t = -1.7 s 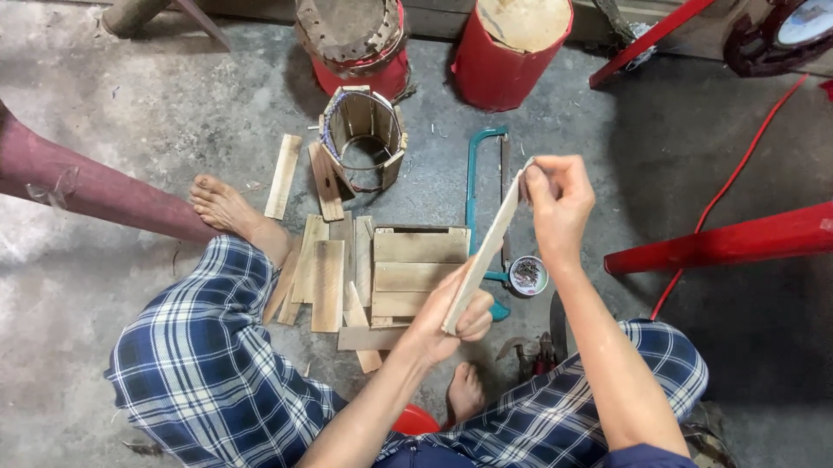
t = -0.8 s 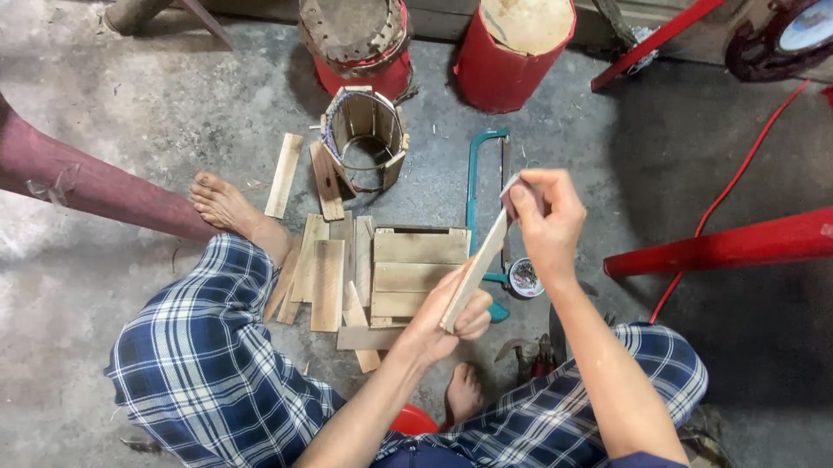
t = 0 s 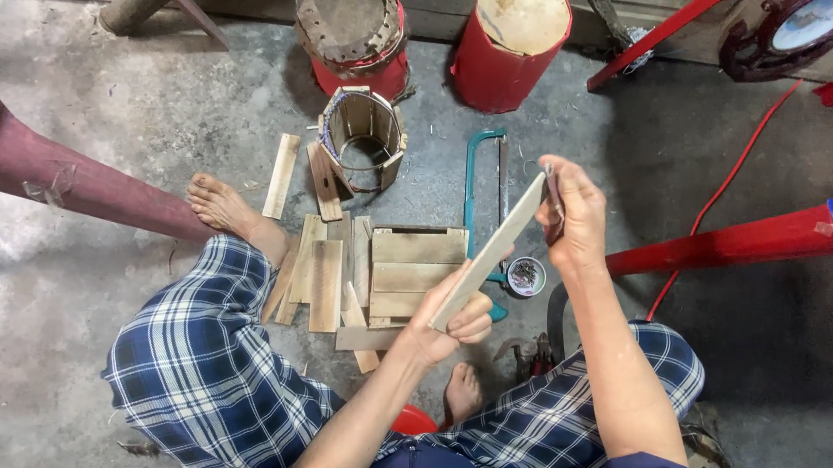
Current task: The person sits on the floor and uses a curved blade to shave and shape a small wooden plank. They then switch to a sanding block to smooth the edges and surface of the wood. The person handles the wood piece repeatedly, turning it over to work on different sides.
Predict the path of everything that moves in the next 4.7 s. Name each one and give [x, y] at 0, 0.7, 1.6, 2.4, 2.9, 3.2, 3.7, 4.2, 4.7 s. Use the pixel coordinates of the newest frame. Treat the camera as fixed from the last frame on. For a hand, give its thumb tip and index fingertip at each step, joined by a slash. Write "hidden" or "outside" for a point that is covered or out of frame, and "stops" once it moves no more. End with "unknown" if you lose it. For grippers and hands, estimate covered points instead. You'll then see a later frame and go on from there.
thin wooden plank: [489, 252] [470, 294] [443, 258] [443, 272] [440, 273] [438, 272] [454, 288] [452, 293] [449, 294]
small maroon sandpaper piece: [553, 205] [515, 224] [481, 239] [497, 219] [499, 218] [499, 220] [506, 211] [491, 212] [478, 220]
left hand: [462, 261]/[503, 259] [474, 258]/[518, 272] [445, 250]/[424, 211] [446, 249]/[448, 222] [447, 249]/[452, 270] [441, 242]/[443, 272] [459, 254]/[490, 240] [462, 257]/[480, 234] [461, 257]/[475, 234]
right hand: [561, 163]/[546, 160] [513, 198]/[515, 223] [455, 254]/[462, 229] [490, 211]/[496, 181] [500, 205]/[501, 198] [505, 198]/[507, 195] [510, 194]/[519, 187] [490, 202]/[495, 198] [483, 202]/[481, 219]

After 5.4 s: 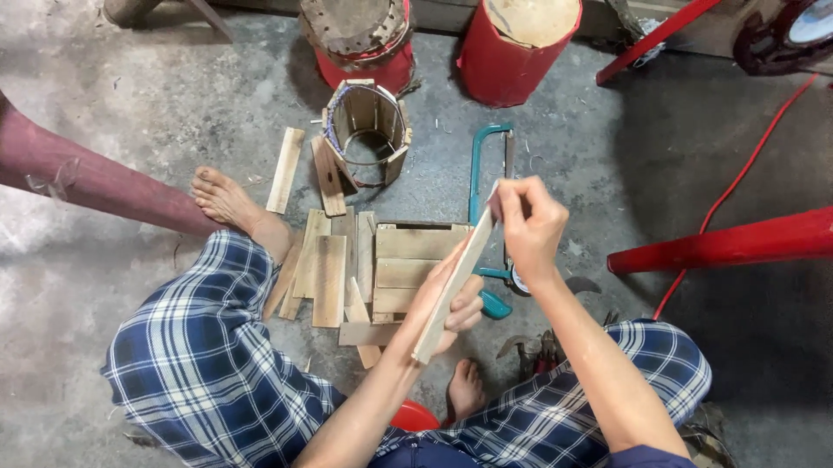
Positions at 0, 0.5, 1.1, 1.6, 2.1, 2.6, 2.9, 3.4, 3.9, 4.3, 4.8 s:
thin wooden plank: [454, 283] [457, 282] [449, 291] [447, 288] [448, 287] [440, 277] [438, 279] [459, 305] [463, 308] [456, 309] [443, 306]
small maroon sandpaper piece: [496, 202] [500, 204] [475, 213] [480, 211] [482, 208] [529, 222] [503, 234] [494, 254] [509, 248] [506, 223] [470, 225]
left hand: [467, 252]/[482, 229] [467, 252]/[485, 231] [463, 251]/[478, 229] [461, 250]/[477, 227] [463, 249]/[479, 224] [452, 243]/[483, 225] [442, 234]/[480, 262] [463, 239]/[487, 258] [476, 250]/[493, 263] [465, 249]/[469, 251] [448, 239]/[442, 205]
right hand: [502, 182]/[494, 199] [510, 183]/[506, 192] [484, 189]/[481, 209] [488, 194]/[485, 206] [495, 187]/[489, 201] [531, 166]/[515, 172] [490, 207]/[477, 205] [472, 233]/[475, 242] [487, 224]/[485, 234] [501, 202]/[490, 195] [459, 220]/[459, 210]

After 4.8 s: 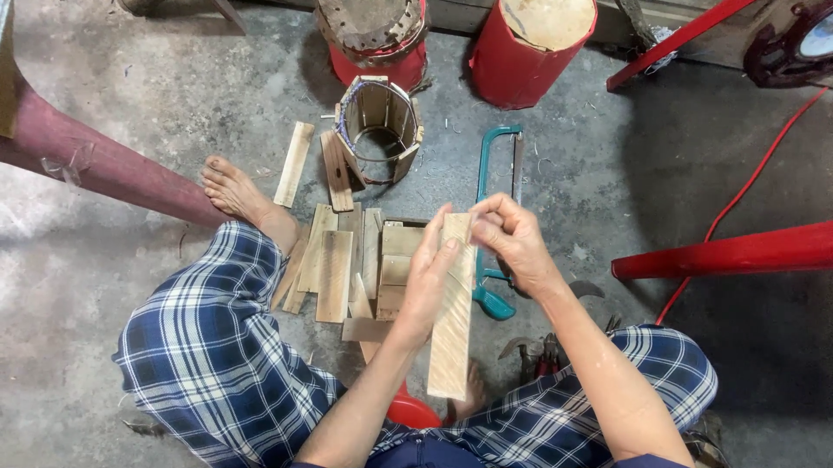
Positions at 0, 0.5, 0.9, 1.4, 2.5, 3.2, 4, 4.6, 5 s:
right hand: [470, 221]/[469, 211] [463, 226]/[465, 202] [466, 213]/[469, 186] [467, 215]/[462, 195] [470, 220]/[465, 200] [462, 223]/[456, 200] [458, 228]/[453, 202] [479, 207]/[473, 190] [468, 219]/[464, 192]

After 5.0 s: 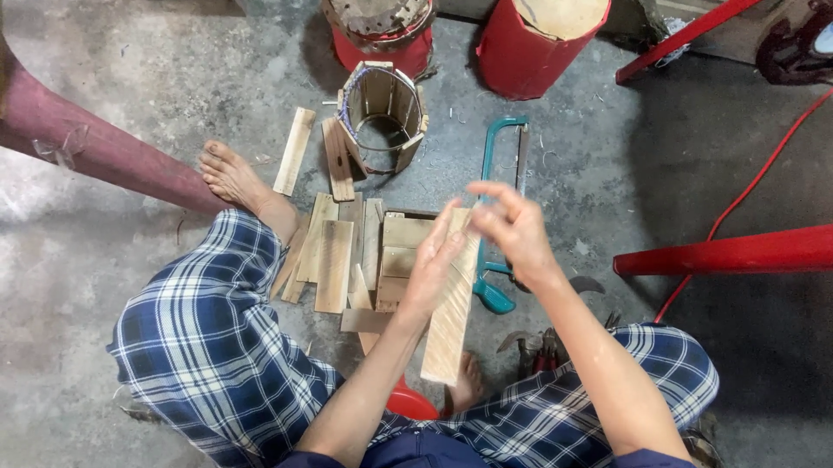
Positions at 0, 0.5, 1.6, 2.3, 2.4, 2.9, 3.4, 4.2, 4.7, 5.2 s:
thin wooden plank: [452, 298] [451, 297] [446, 298] [449, 298] [449, 296] [445, 297] [447, 297] [445, 295] [446, 292] [458, 279]
right hand: [471, 211]/[468, 183] [477, 209]/[472, 188] [464, 218]/[457, 192] [479, 205]/[474, 182] [472, 214]/[467, 190] [464, 216]/[460, 186] [476, 209]/[469, 184] [481, 197]/[475, 173] stops

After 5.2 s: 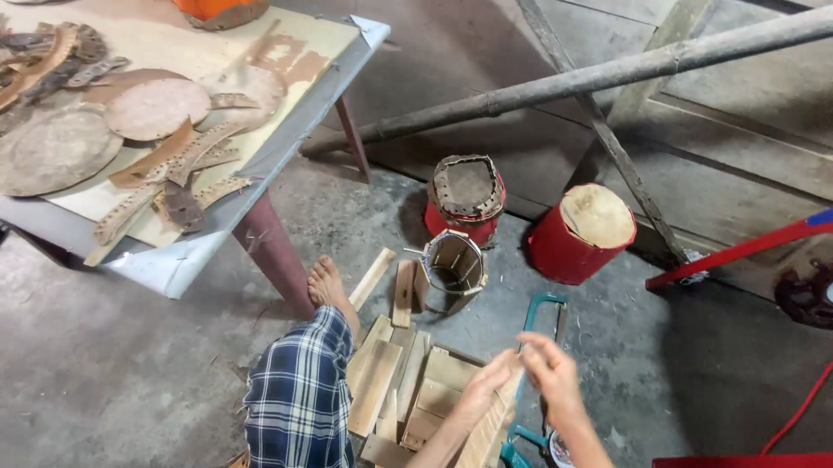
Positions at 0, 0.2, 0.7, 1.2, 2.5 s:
thin wooden plank: [489, 426] [485, 428] [479, 423] [519, 396] [518, 400]
left hand: [510, 369]/[512, 350] [513, 367]/[518, 346] [511, 364]/[525, 348] [528, 378]/[550, 380] [522, 402]/[545, 377]
right hand: [523, 348]/[517, 341] [516, 360]/[511, 343] [516, 358]/[510, 353] [567, 343]/[558, 350] [553, 344]/[555, 346]

